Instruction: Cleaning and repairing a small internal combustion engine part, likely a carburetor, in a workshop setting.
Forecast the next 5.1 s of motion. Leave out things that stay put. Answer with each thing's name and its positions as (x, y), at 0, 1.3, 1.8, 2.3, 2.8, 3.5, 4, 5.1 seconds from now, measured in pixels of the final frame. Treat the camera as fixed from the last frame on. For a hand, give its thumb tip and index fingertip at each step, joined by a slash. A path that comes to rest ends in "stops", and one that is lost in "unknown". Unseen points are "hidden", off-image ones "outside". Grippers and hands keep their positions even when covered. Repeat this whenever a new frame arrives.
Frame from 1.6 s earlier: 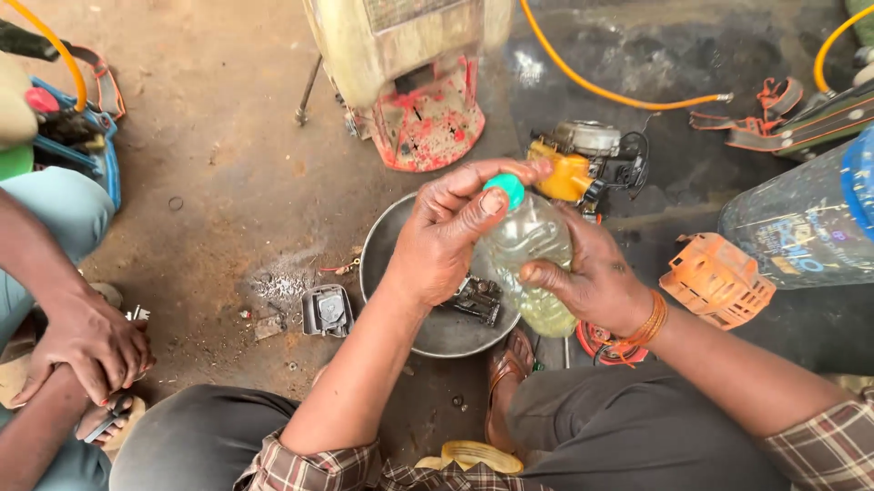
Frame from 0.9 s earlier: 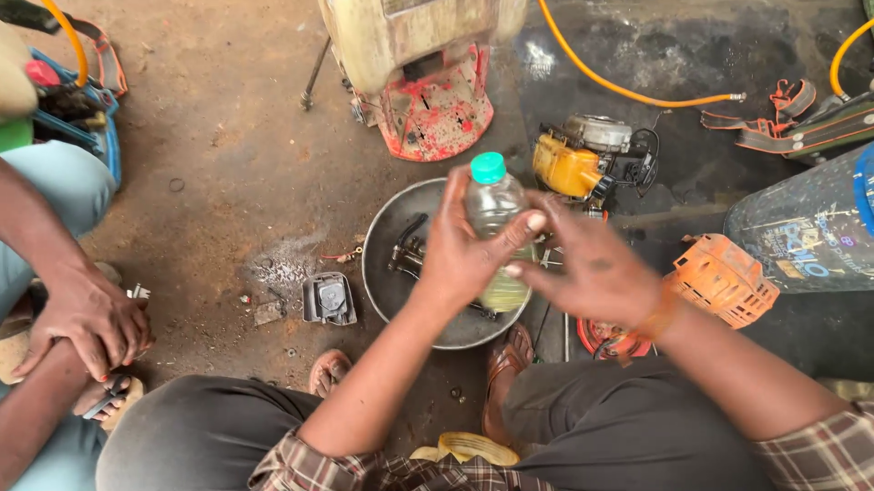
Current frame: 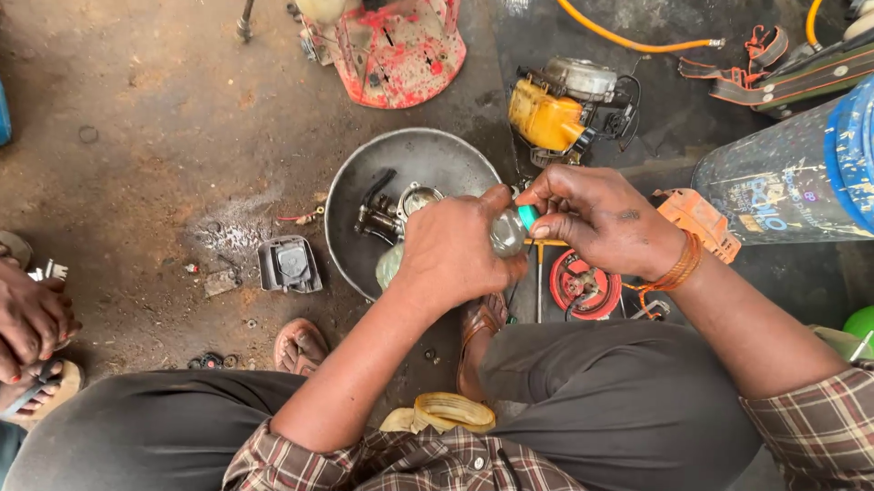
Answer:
small clear plastic bottle with green cap: (478, 239) (498, 220) (482, 216) (494, 197) (529, 197) (485, 206) (489, 196) (518, 176)
metal pump assembly with yellow tube and black hose: (407, 213) (422, 227) (422, 229) (428, 230) (438, 228) (430, 227) (430, 226) (436, 190)
left hand: (519, 265)/(504, 210) (412, 241)/(400, 226) (424, 237)/(389, 215) (405, 218)/(403, 211) (417, 226)/(426, 203) (411, 213)/(388, 218) (413, 230)/(392, 220) (409, 204)/(395, 173)
right hand: (533, 230)/(527, 207) (527, 236)/(516, 212) (511, 220)/(502, 197) (519, 205)/(516, 188) (559, 208)/(550, 191) (514, 216)/(507, 197) (519, 203)/(514, 189) (555, 190)/(543, 170)

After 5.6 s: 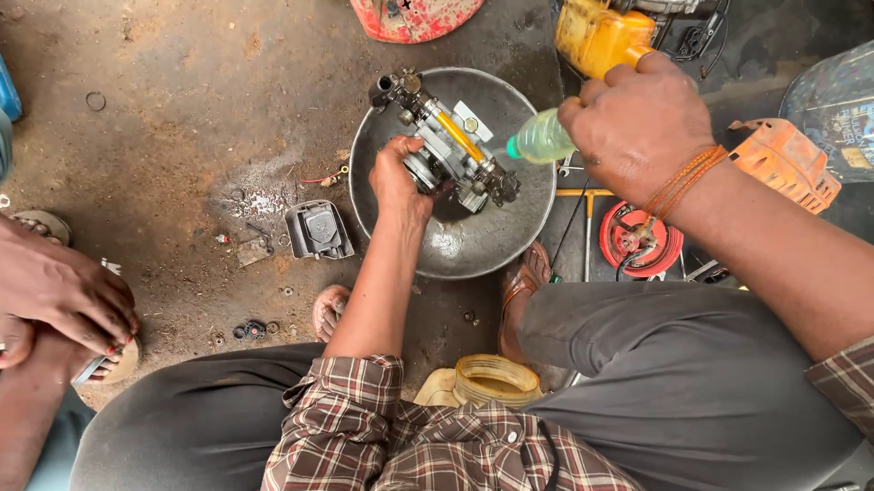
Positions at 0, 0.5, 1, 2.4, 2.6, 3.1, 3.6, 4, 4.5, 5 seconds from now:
small clear plastic bottle with green cap: (554, 135) (538, 146) (596, 131) (576, 155) (565, 150) (600, 152) (628, 211) (624, 155) (623, 166) (623, 166)
metal pump assembly with yellow tube and black hose: (445, 142) (439, 146) (433, 137) (453, 173) (450, 179) (472, 153) (532, 107) (545, 108) (618, 71) (545, 161)
left hand: (415, 143)/(412, 136) (418, 144)/(425, 142) (391, 146)/(402, 139) (398, 160)/(415, 143) (398, 168)/(419, 157) (433, 139)/(426, 120) (522, 134)/(486, 72) (532, 138)/(501, 82) (589, 108)/(580, 38) (541, 194)/(552, 126)
right hand: (593, 148)/(585, 125) (575, 154)/(569, 127) (645, 142)/(639, 120) (639, 163)/(610, 126) (643, 161)/(608, 128) (635, 173)/(627, 131) (620, 214)/(641, 197) (618, 164)/(652, 143) (637, 198)/(685, 178) (601, 162)/(616, 112)

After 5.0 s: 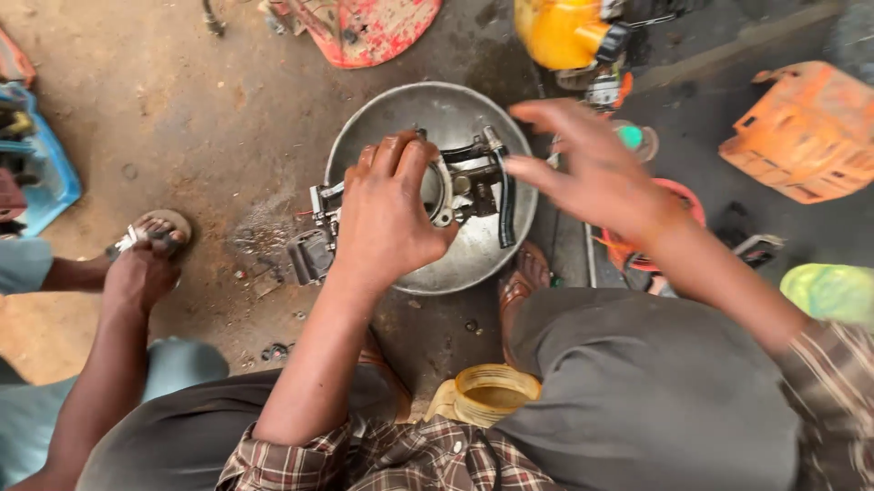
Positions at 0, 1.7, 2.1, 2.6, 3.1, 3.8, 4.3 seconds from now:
metal pump assembly with yellow tube and black hose: (440, 187) (751, 411) (749, 423) (757, 447) (757, 447) hidden hidden
square metal cover plate with yellow ring: (734, 302) (734, 302) (734, 302) (734, 302) (734, 302) (646, 283) (413, 241)
small white-handled brush: (464, 198) (464, 198) (464, 198) (464, 198) (464, 198) (464, 198) (463, 222)
left hand: (449, 219)/(433, 151) (413, 202)/(402, 157) (399, 249)/(375, 192) (404, 252)/(385, 206) (465, 290)/(448, 263) (474, 268)/(472, 260) (387, 227)/(410, 208)
right hand: (515, 171)/(523, 113) (777, 484)/(779, 474) (742, 464)/(733, 451) (693, 445)/(716, 436) (727, 331)/(731, 299) (663, 296)/(678, 279) (461, 232)/(450, 202)

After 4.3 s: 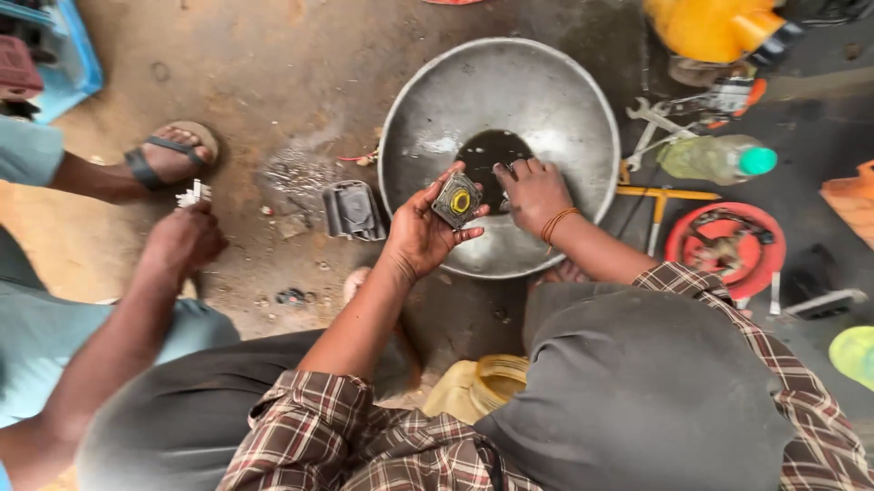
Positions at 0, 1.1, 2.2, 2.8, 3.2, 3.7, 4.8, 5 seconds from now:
square metal cover plate with yellow ring: (457, 200) (487, 229) (478, 200) (465, 204) (473, 217) (476, 201) stops
small white-handled brush: (504, 188) (498, 216) hidden hidden (494, 219) (496, 183) (504, 190) (499, 202)
left hand: (434, 180)/(461, 163) (482, 194)/(504, 194) (484, 217)/(467, 190) (476, 216)/(468, 187) (483, 220)/(466, 189) (478, 214)/(470, 179) (469, 213)/(451, 196) (471, 218)/(460, 187)
right hand: (506, 200)/(501, 164) (502, 209)/(487, 197) (508, 202)/(502, 193) (507, 197)/(504, 193) (483, 209)/(481, 199) (492, 194)/(483, 186) (495, 200)/(489, 194) (497, 206)/(488, 192)

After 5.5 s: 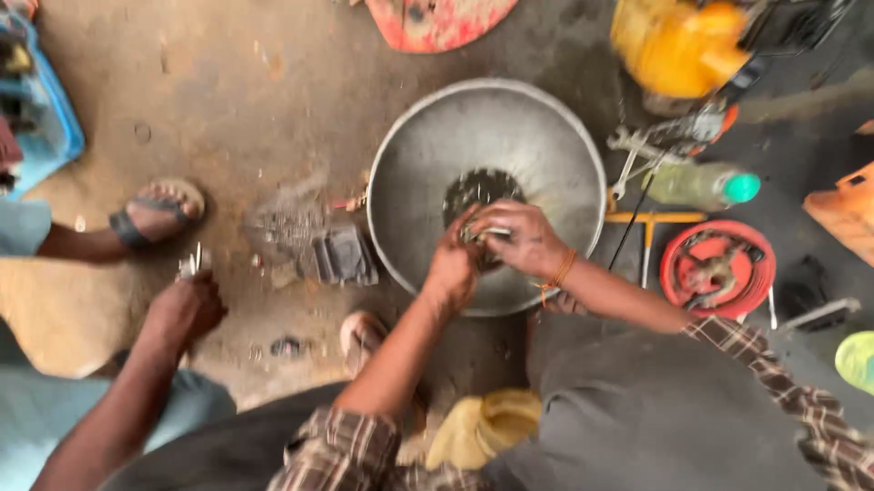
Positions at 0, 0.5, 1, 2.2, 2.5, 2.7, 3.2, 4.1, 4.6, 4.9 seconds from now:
square metal cover plate with yellow ring: (478, 240) (468, 244) (476, 246) (474, 228) (474, 232) (473, 241) (472, 228) (454, 225) (472, 235) (446, 236)
small white-handled brush: (494, 233) (492, 225) (504, 222) (495, 209) (496, 219) (492, 223) (487, 201) (492, 209) (492, 224) (489, 222)
left hand: (482, 242)/(477, 203) (455, 217)/(471, 205) (455, 227)/(476, 211) (447, 197)/(473, 191) (456, 211)/(477, 201) (456, 212)/(479, 206) (452, 203)/(469, 196) (473, 225)/(463, 217) (459, 209)/(482, 214) (428, 203)/(442, 203)
right hand: (487, 221)/(480, 204) (479, 231)/(474, 223) (481, 212)/(481, 199) (486, 222)/(482, 214) (489, 232)/(479, 221) (485, 237)/(477, 225) (482, 215)/(477, 203) (485, 222)/(478, 217) (485, 230)/(480, 208) (498, 222)/(484, 212)

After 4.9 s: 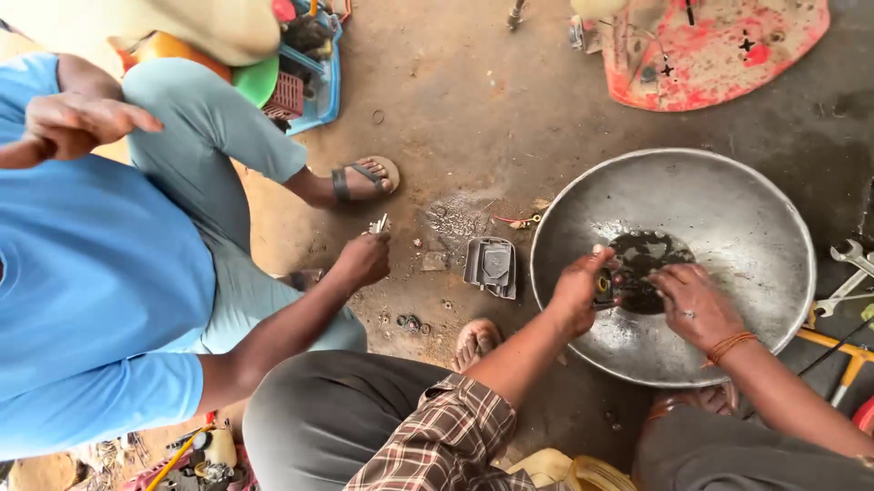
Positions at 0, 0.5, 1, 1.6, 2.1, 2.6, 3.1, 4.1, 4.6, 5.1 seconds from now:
small clear plastic bottle with green cap: outside outside outside outside outside outside outside outside outside (706, 284)
square metal cover plate with yellow ring: (604, 285) (607, 287) (616, 286) (606, 273) (613, 281) (614, 276) (624, 290) (648, 261) (611, 281) (626, 282)
small white-handled brush: (653, 288) (614, 293) (635, 296) (632, 306) (650, 290) (642, 295) (656, 276) (651, 282) (651, 282) hidden
left hand: (597, 247)/(610, 252) (603, 254)/(631, 251) (608, 256)/(631, 248) (594, 239)/(611, 236) (594, 243)/(619, 244) (596, 246)/(616, 239) (612, 256)/(641, 254) (640, 279)/(655, 248) (616, 267)/(629, 253) (616, 259)/(632, 253)
right hand: (663, 291)/(650, 276) (617, 299)/(608, 285) (632, 305)/(628, 291) (630, 311)/(621, 297) (644, 292)/(645, 280) (643, 304)/(640, 294) (641, 272)/(640, 266) (853, 350)/outside outside (742, 294)/(736, 272)

